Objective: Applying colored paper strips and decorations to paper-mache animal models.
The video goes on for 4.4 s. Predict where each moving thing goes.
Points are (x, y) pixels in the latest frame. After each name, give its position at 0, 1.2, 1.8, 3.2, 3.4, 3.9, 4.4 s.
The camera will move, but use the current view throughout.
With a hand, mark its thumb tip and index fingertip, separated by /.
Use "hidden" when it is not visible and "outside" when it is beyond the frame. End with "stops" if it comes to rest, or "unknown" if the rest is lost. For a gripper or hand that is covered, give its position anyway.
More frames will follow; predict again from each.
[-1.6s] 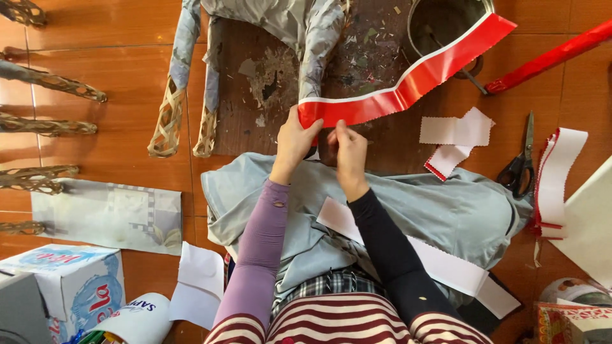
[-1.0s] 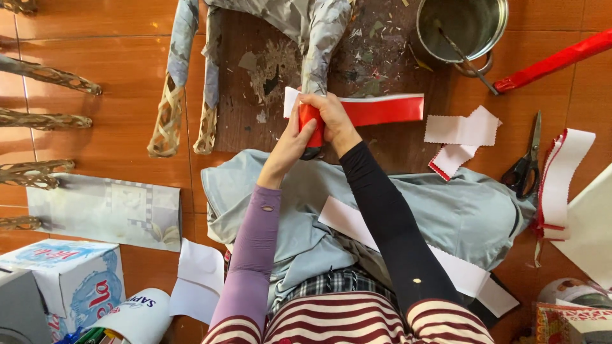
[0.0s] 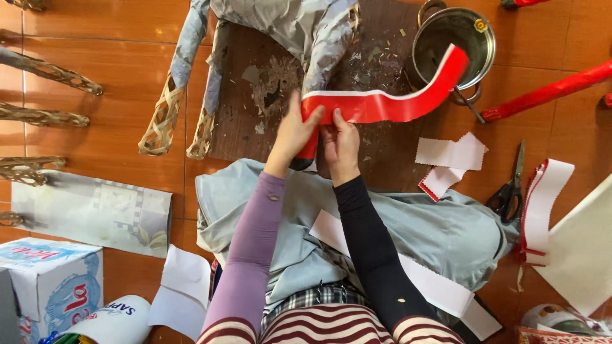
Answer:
red paper strip with white backing: (382, 106) (303, 96) (360, 82) (328, 56) (341, 58) (328, 65) (326, 65)
gray paper-mache animal on bamboo frame: (273, 21) (270, 13) (263, 8) outside outside stops
left hand: (319, 108)/(295, 81) (307, 101)/(268, 58) (340, 86)/(328, 32) (336, 99)/(334, 62) (336, 100)/(341, 73) (332, 103)/(304, 59) (328, 106)/(311, 69)
right hand: (340, 110)/(333, 112) (325, 77)/(310, 81) (343, 86)/(336, 88) (349, 64)/(326, 54) (353, 67)/(348, 57) (347, 57)/(339, 59) (346, 56)/(361, 47)

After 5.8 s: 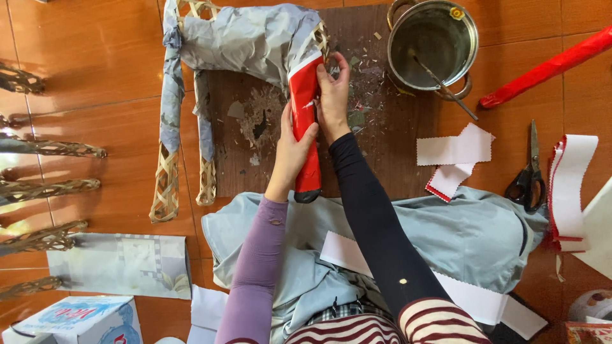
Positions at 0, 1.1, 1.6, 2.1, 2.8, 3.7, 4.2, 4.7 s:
red paper strip with white backing: (304, 91) (344, 37) outside outside outside outside outside hidden
gray paper-mache animal on bamboo frame: (244, 43) (280, 6) outside stops
folded black paper sheet: (507, 332) (507, 332) (507, 332) (507, 332) (507, 332) outside outside (442, 321)
left hand: (315, 128)/(288, 101) (176, 145)/(163, 128) (250, 195)/(254, 189) (267, 215)/(271, 208) (346, 291)/(352, 278) (338, 281)/(346, 267) (366, 280)/(369, 241) (346, 234)/(358, 221)
right hand: (322, 66)/(335, 52) (340, 132)/(359, 98) (464, 209)/(463, 204) (483, 303)/(488, 304) (473, 296)/(475, 298) (534, 343)/(538, 340) (401, 309)/(408, 310) (490, 301)/(490, 291)

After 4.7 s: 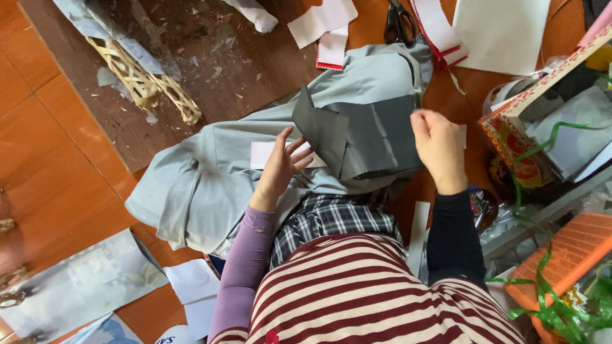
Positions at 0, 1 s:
folded black paper sheet: (363, 136) (331, 130)
left hand: (281, 136)/(293, 126) (258, 122)/(280, 119)
right hand: (414, 115)/(413, 108) (408, 136)/(421, 119)

